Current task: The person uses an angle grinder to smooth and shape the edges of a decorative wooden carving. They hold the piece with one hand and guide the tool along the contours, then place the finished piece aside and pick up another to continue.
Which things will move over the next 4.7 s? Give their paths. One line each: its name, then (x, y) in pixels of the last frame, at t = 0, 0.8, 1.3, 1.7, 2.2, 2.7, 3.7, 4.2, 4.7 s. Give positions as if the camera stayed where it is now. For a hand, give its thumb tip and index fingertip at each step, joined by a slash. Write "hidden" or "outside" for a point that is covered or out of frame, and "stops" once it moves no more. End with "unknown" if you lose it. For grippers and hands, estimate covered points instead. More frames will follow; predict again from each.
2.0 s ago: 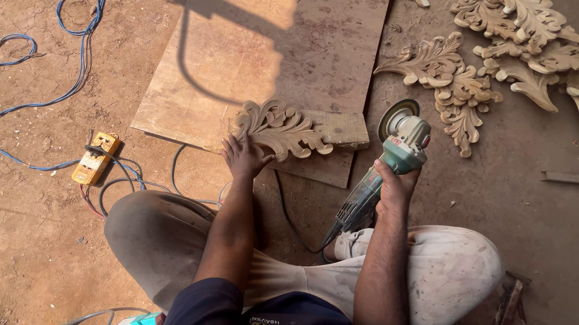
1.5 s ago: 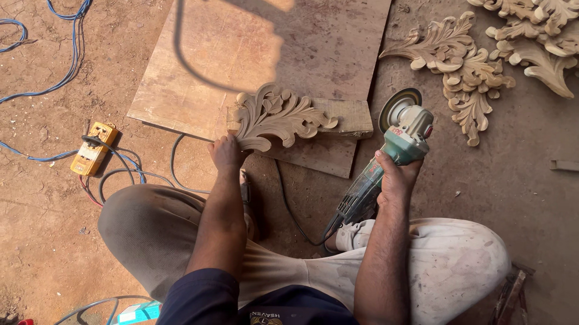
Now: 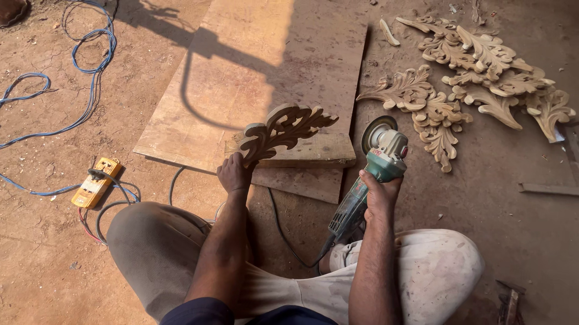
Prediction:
green angle grinder: (376, 175) (387, 160) (413, 194) (411, 194) (394, 184) (396, 170) (381, 203) (357, 202) (330, 201)
carved wooden leaf ornament: (284, 129) (380, 197) (402, 275) stops
carved wooden leaf ornament: (403, 90) (403, 90) (403, 90) (403, 75) (387, 65) (288, 139) (295, 128) (277, 156) (286, 158)
left hand: (256, 162)/(239, 161) (325, 210)/(310, 201) (337, 248)/(333, 244) (352, 88)/(351, 76) (359, 87)/(345, 91) (261, 169)/(250, 179) (260, 161)/(250, 159) (241, 147)/(241, 144) (254, 145)/(254, 143)
right hand: (359, 172)/(386, 157) (375, 166)/(390, 149) (403, 186)/(418, 180) (404, 185)/(427, 192) (384, 175)/(402, 179) (383, 163)/(410, 157) (367, 196)/(402, 185) (342, 200)/(370, 187) (317, 201)/(335, 189)

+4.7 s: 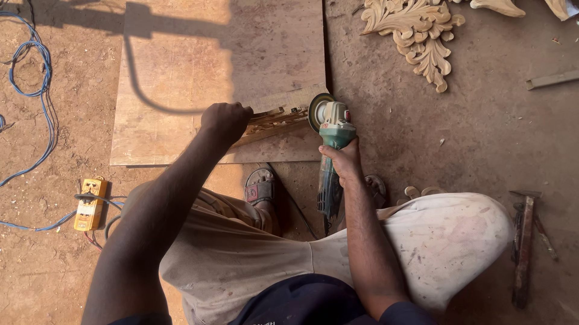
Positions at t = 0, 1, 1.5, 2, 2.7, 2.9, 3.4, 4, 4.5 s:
green angle grinder: (335, 144) (335, 141) (322, 140) (332, 137) (340, 141) (356, 134) (385, 132) (347, 136) (336, 134)
carved wooden leaf ornament: (276, 118) (264, 112) (255, 113) (262, 114) (294, 123) (293, 111) (302, 42) (322, 33) (326, 39)
left hand: (241, 117)/(241, 116) (235, 123)/(240, 114) (237, 125)/(243, 115) (238, 126)/(245, 116) (240, 128)/(244, 123) (228, 122)/(228, 120) (230, 106)/(222, 105) (225, 107)/(240, 86) (236, 111)/(251, 90)
right hand: (322, 149)/(336, 132) (322, 147)/(345, 129) (309, 152)/(335, 129) (317, 148)/(345, 127) (328, 150)/(359, 129) (341, 140)/(369, 124) (368, 135)/(384, 121) (332, 144)/(346, 117) (324, 144)/(334, 120)

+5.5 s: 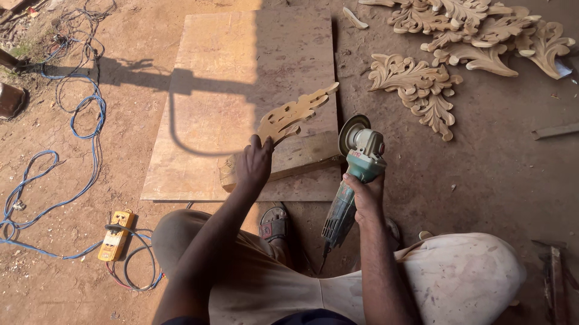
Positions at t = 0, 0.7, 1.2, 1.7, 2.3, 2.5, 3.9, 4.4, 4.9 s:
green angle grinder: (360, 172) (364, 177) (363, 176) (369, 180) (370, 180) (368, 179) (325, 169) stops
carved wooden leaf ornament: (291, 116) (272, 140) (276, 141) (278, 155) (274, 156) (270, 152) (276, 144) stops
left hand: (267, 150)/(268, 141) (274, 154)/(263, 140) (297, 138)/(285, 106) (291, 134)/(266, 115) (290, 146)/(290, 122) (283, 148)/(280, 127) (266, 147)/(258, 145) stops
right hand: (346, 176)/(366, 156) (349, 175)/(368, 159) (352, 173)/(368, 166) (358, 176)/(375, 170) (359, 176)/(376, 171) (358, 175)/(377, 167) (315, 171)/(335, 160) (312, 171)/(334, 157) (315, 172)/(341, 160)

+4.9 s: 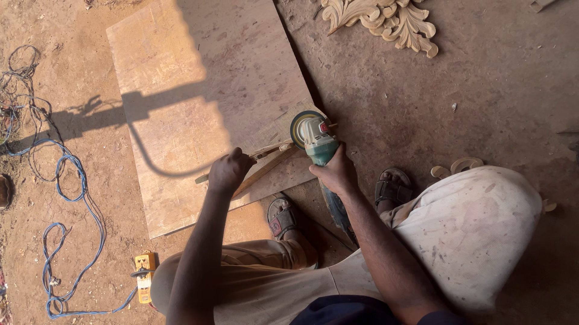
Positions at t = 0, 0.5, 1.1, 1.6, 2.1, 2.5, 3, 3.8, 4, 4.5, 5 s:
green angle grinder: (325, 157) (328, 156) (326, 158) (334, 158) (331, 157) (334, 158) (349, 153) (338, 156) (344, 156) (344, 157) (362, 150)
right hand: (313, 167)/(336, 141) (316, 165)/(335, 141) (315, 168)/(336, 145) (323, 169)/(348, 143) (319, 167)/(339, 146) (322, 168)/(347, 144) (336, 163)/(365, 140) (326, 166)/(351, 140) (331, 165)/(354, 143) (332, 166)/(353, 144) (347, 155)/(371, 141)

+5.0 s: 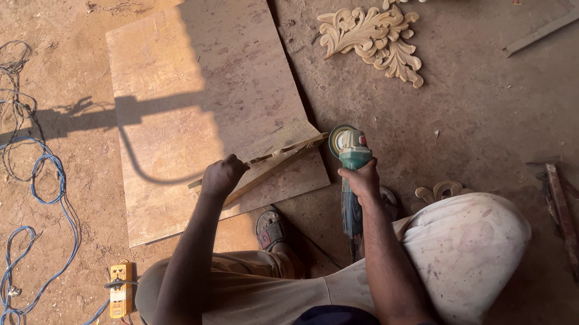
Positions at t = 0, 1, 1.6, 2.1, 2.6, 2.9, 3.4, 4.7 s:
green angle grinder: (355, 166) (336, 169) (357, 162) (363, 157) (357, 157) (349, 159) (322, 172) (324, 169)
carved wooden leaf ornament: (262, 158) (262, 159) (257, 154) (252, 164) (247, 157) (254, 156) (256, 162) (262, 165)
left hand: (250, 168)/(239, 170) (252, 168)/(241, 170) (237, 158)/(232, 160) (230, 162)/(218, 155) (262, 171)/(262, 154) (240, 163)/(249, 154) (251, 167)/(247, 165) (260, 170)/(256, 170)
right hand: (341, 170)/(363, 158) (325, 179)/(348, 158) (344, 164)/(365, 153) (347, 162)/(359, 148) (342, 162)/(352, 149) (335, 164)/(343, 151) (310, 179)/(326, 163) (310, 177)/(331, 154)

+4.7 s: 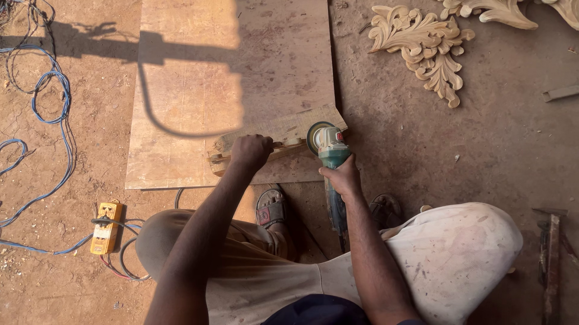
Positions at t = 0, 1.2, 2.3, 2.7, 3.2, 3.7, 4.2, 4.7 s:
green angle grinder: (335, 164) (338, 160) (336, 155) (330, 154) (339, 156) (356, 152) (360, 155) (359, 159)
carved wooden leaf ornament: (274, 145) (277, 142) (277, 139) (277, 140) (278, 139) (279, 137) (283, 136) (284, 138)
left hand: (271, 150)/(266, 148) (272, 146)/(270, 146) (271, 144)/(271, 143) (270, 145)/(270, 144) (272, 145)/(272, 142) (272, 142)/(272, 141) (277, 139)/(274, 139) (278, 139)/(275, 140)
right hand: (320, 169)/(345, 152) (326, 170)/(352, 149) (322, 163)/(341, 145) (318, 164)/(334, 146) (325, 164)/(348, 145) (342, 161)/(370, 144) (345, 163)/(374, 147) (344, 168)/(373, 152)

